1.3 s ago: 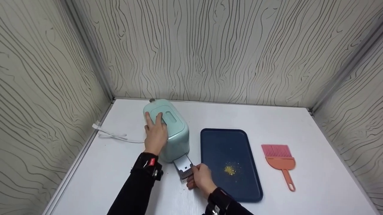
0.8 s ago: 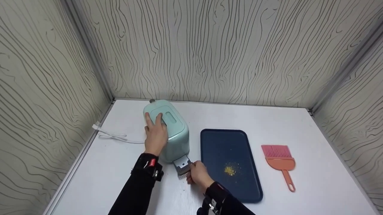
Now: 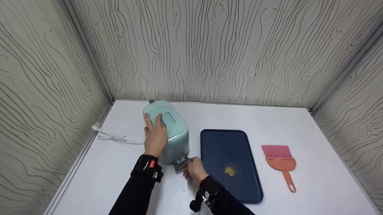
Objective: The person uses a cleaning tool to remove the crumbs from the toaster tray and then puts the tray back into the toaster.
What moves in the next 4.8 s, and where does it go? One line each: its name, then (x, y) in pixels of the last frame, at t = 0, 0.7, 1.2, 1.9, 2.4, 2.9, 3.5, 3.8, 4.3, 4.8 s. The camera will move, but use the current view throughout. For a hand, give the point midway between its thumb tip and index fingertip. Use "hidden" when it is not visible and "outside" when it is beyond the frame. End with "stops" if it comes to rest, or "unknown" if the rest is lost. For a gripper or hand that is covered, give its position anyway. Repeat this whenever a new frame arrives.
right hand: (192, 166) (190, 163) (189, 163) (189, 162) (192, 158) (190, 158) (189, 160) stops

